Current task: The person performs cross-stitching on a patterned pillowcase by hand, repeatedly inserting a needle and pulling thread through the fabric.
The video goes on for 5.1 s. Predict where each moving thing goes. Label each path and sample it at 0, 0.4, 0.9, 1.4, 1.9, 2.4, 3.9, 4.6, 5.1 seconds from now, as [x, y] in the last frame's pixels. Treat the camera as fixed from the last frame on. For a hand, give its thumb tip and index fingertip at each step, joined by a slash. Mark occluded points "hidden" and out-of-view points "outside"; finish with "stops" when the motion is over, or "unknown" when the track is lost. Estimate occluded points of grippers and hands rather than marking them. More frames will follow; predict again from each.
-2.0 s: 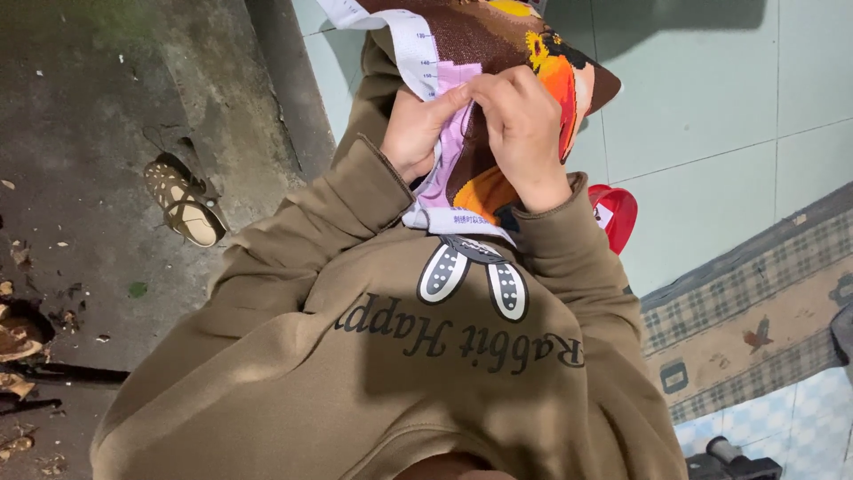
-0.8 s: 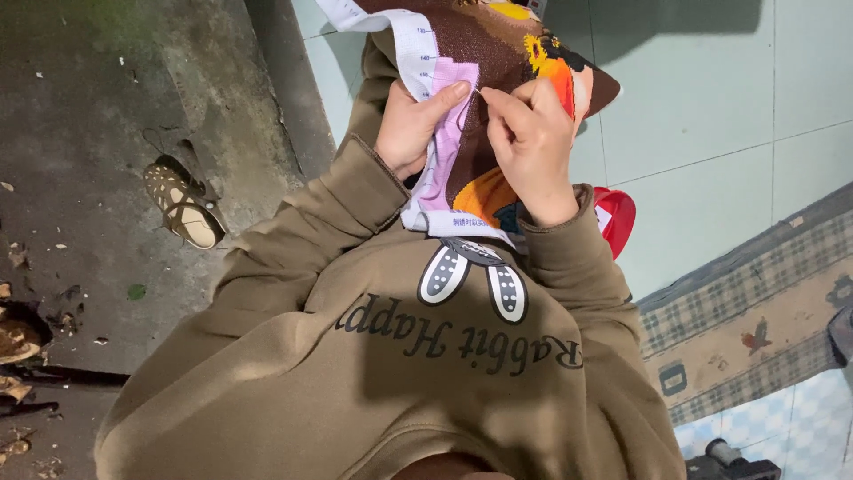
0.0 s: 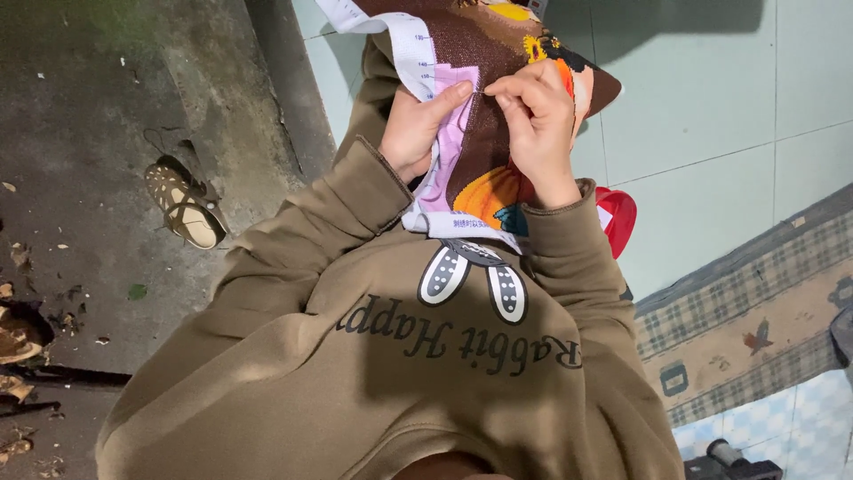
left hand: [463, 90]/[464, 69] [466, 93]/[466, 74] [458, 86]/[458, 65] [460, 88]/[463, 68] [464, 86]/[465, 66] [466, 87]/[467, 64] [467, 127]/[460, 93] [481, 196]/[473, 178] [478, 195]/[460, 190]
right hand: [500, 96]/[488, 93] [477, 91]/[471, 85] [495, 140]/[489, 136] [492, 101]/[486, 93] [496, 94]/[491, 90] [500, 95]/[491, 91] [588, 118]/[592, 122] [527, 181]/[523, 185] [508, 178]/[502, 183]

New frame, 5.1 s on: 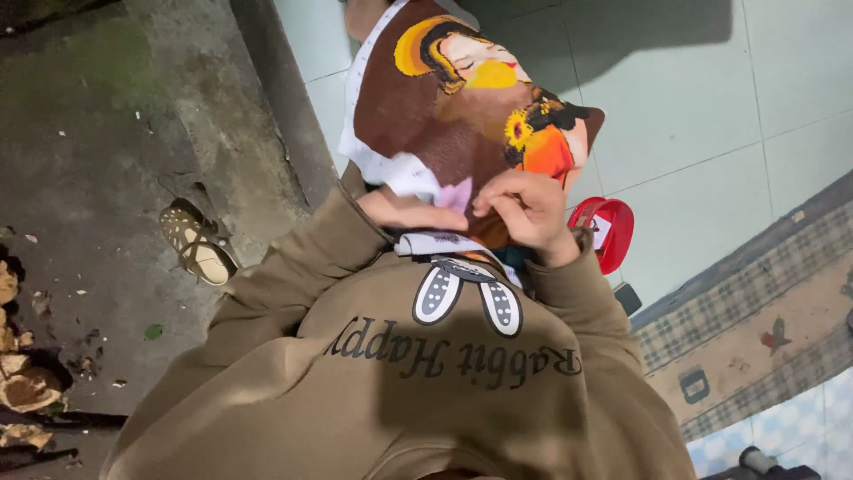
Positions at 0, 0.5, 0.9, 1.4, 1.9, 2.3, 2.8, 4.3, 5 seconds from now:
brown patterned cross-stitch pillowcase: [469, 136] [458, 124] [460, 130] [447, 124] stops
sewing needle with brown thread: hidden hidden hidden [451, 158] [440, 135] [441, 135] [445, 135] hidden [443, 136]
left hand: [465, 215]/[449, 211] [397, 93]/[410, 79] [414, 119]/[418, 105] [419, 138]/[412, 112] [421, 138]/[416, 116] [425, 137]/[418, 118] [427, 137]/[420, 112] [425, 138]/[417, 117] [426, 138]/[419, 124]
right hand: [487, 197]/[481, 202] [445, 181]/[440, 180] [448, 214]/[438, 215] [465, 153]/[462, 149] [455, 147]/[448, 134] [459, 150]/[449, 133] [460, 137]/[453, 132] [462, 187]/[460, 187] [461, 149]/[450, 134]

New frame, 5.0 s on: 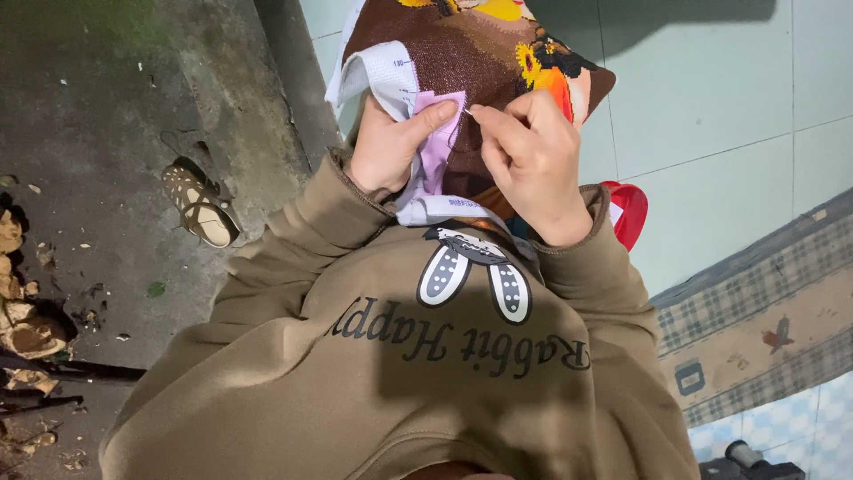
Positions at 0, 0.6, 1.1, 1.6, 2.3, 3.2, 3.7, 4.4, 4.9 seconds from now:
brown patterned cross-stitch pillowcase: [477, 93] [473, 95] [469, 82] [479, 99] [476, 91] [473, 90] [476, 90] [473, 89] [471, 77]
left hand: [447, 112]/[440, 96] [447, 113]/[445, 86] [453, 117]/[448, 83] [446, 109]/[441, 93] [445, 109]/[438, 94] [449, 108]/[446, 84] [449, 110]/[443, 82] [448, 108]/[448, 83] [459, 116]/[451, 80]
right hand: [487, 126]/[476, 110] [488, 116]/[476, 113] [470, 117]/[468, 112] [506, 163]/[498, 167] [483, 121]/[474, 108] [485, 115]/[476, 112] [489, 124]/[475, 109] [486, 114]/[477, 109] [468, 110]/[463, 94]

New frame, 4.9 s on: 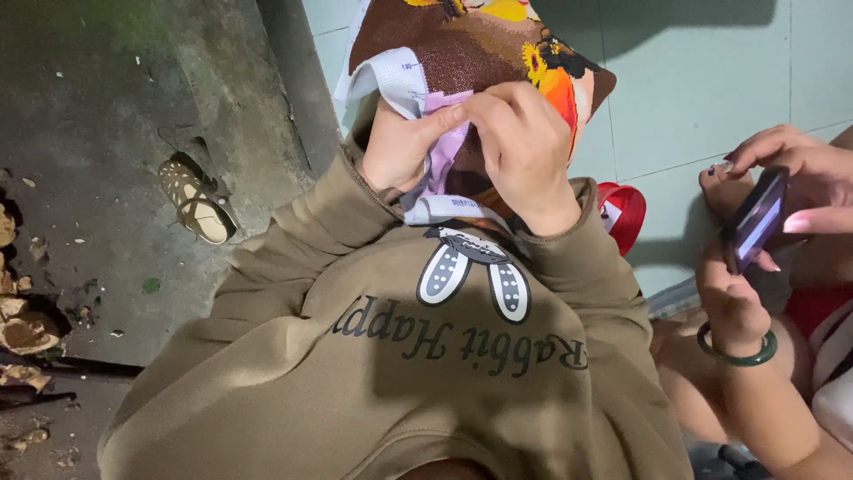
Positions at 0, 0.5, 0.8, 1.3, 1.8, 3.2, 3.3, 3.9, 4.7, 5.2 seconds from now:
brown patterned cross-stitch pillowcase: [477, 77] [482, 98] [483, 97] [489, 102] [485, 102] [481, 90] [480, 87] [478, 89] stops
left hand: [465, 116]/[457, 80] [449, 106]/[442, 88] [443, 85]/[442, 80] [450, 111]/[439, 92] [440, 109]/[430, 107] [452, 114]/[438, 100] [451, 111]/[442, 96] [454, 107]/[451, 109] [446, 106]/[439, 91] [445, 105]/[438, 93]
right hand: [474, 110]/[470, 94] [522, 162]/[513, 166] [496, 133]/[491, 127] [538, 138]/[543, 139] [540, 145]/[539, 141] [487, 118]/[482, 112] [486, 112]/[482, 109] [492, 112]/[483, 109] [544, 152]/[528, 168] [488, 128]/[486, 118]

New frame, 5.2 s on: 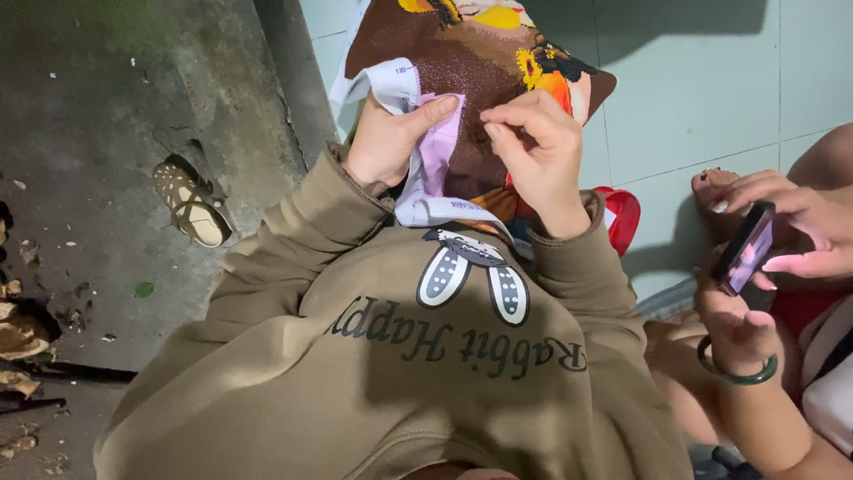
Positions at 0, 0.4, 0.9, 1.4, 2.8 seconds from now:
sewing needle with brown thread: [481, 123] [472, 108] [474, 105] [476, 109] [518, 138]
right hand: [491, 129]/[489, 120] [491, 131]/[480, 108] [494, 112]/[483, 107] [485, 113]/[486, 109] [536, 124]/[541, 122]

